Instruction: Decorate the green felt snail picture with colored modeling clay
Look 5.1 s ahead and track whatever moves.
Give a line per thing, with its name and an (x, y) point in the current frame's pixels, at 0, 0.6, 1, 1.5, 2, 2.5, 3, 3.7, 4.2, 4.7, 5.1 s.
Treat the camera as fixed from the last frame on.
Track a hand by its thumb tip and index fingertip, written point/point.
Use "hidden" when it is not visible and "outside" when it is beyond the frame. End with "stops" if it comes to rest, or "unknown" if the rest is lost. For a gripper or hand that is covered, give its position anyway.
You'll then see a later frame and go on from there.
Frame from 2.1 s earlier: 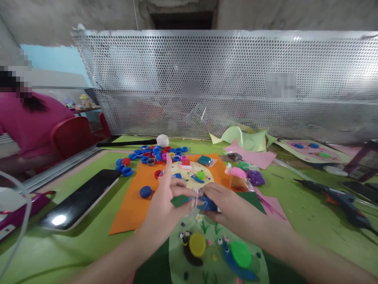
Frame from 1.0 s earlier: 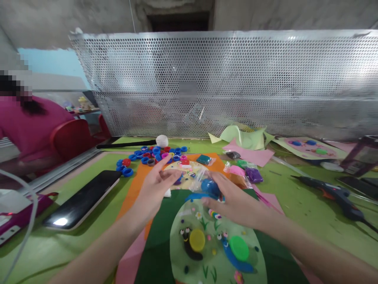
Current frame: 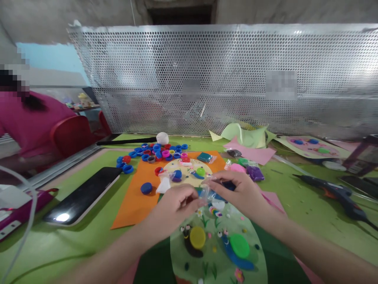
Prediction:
plastic bag of blue clay: (217, 190) (220, 202) (222, 207) (221, 211) (239, 192) (271, 185) stops
left hand: (203, 200)/(194, 210) (208, 208)/(193, 220) (205, 204)/(192, 217) (206, 211)/(188, 223) (205, 207)/(199, 212) (192, 178)/(187, 164) (190, 178)/(185, 168) (189, 184)/(195, 175) (179, 193)/(194, 169) (182, 196)/(197, 172) (184, 198)/(199, 173)
right hand: (209, 183)/(208, 188) (207, 200)/(208, 203) (208, 189)/(210, 201) (208, 189)/(212, 205) (222, 176)/(223, 184) (217, 187)/(213, 177) (194, 184)/(194, 187) (217, 190)/(214, 196) (227, 191)/(214, 186) (230, 192)/(214, 177) (229, 191)/(212, 176)

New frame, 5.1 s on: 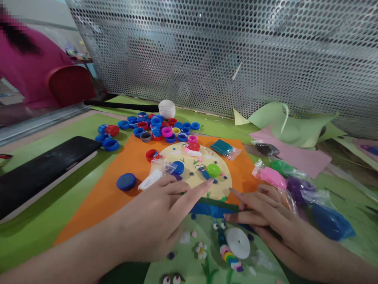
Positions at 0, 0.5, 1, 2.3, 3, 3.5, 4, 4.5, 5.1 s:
left hand: (178, 215)/(213, 183) (184, 215)/(214, 184) (182, 213)/(211, 187) (178, 214)/(211, 183) (183, 206)/(215, 185) (178, 211)/(214, 185) (178, 211)/(215, 184) (177, 212)/(214, 184) (175, 212)/(214, 184)
right hand: (259, 221)/(237, 193) (235, 216)/(225, 183) (233, 213)/(225, 183) (250, 220)/(233, 203) (252, 221)/(233, 214) (259, 223)/(236, 214) (266, 222)/(255, 198) (261, 221)/(241, 203) (268, 223)/(245, 200)

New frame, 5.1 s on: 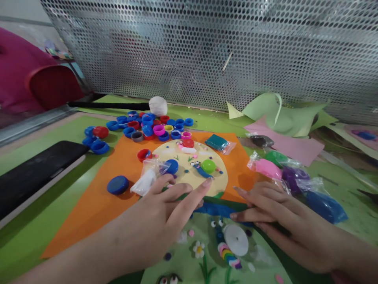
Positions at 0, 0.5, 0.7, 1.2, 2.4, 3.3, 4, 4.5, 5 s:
left hand: (171, 212)/(207, 181) (170, 213)/(207, 180) (169, 213)/(207, 181) (175, 212)/(205, 183) (167, 212)/(204, 183) (177, 210)/(199, 174) (162, 210)/(198, 166) (154, 219)/(202, 173) (170, 233)/(218, 196)
right hand: (264, 215)/(240, 194) (269, 216)/(258, 182) (263, 215)/(244, 188) (276, 217)/(246, 198) (279, 224)/(256, 198) (273, 216)/(257, 184) (255, 214)/(230, 187) (282, 197)/(258, 166) (291, 187)/(296, 172)

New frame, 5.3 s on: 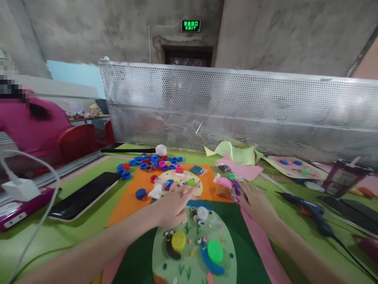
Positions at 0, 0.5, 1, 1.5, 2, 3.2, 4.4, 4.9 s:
plastic bag of blue clay: (248, 199) (247, 202) hidden hidden hidden (245, 204) (242, 212) (245, 212)
right hand: (239, 192)/(237, 183) (246, 189)/(239, 179) (228, 212)/(217, 203) (228, 212)/(219, 201) (229, 211)/(220, 199) (240, 197)/(241, 203) (238, 202)/(231, 204) (239, 200)/(231, 204)

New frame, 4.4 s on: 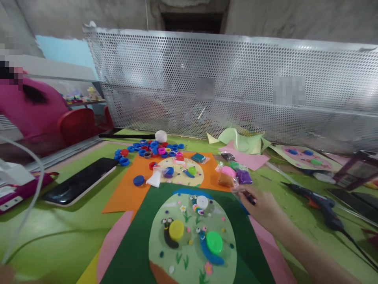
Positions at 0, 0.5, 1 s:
right hand: (241, 192)/(233, 193) (242, 191)/(233, 194) (244, 195)/(235, 204)

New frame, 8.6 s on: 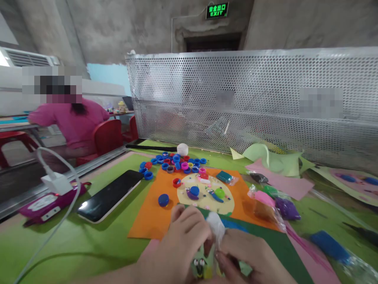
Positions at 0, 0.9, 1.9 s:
plastic bag of white clay: (216, 229) (223, 224) (217, 241)
left hand: (228, 270)/(199, 251) outside/(217, 230) (229, 268)/(221, 232)
right hand: (220, 250)/(236, 273) (241, 245)/(245, 274) (232, 244)/(224, 244)

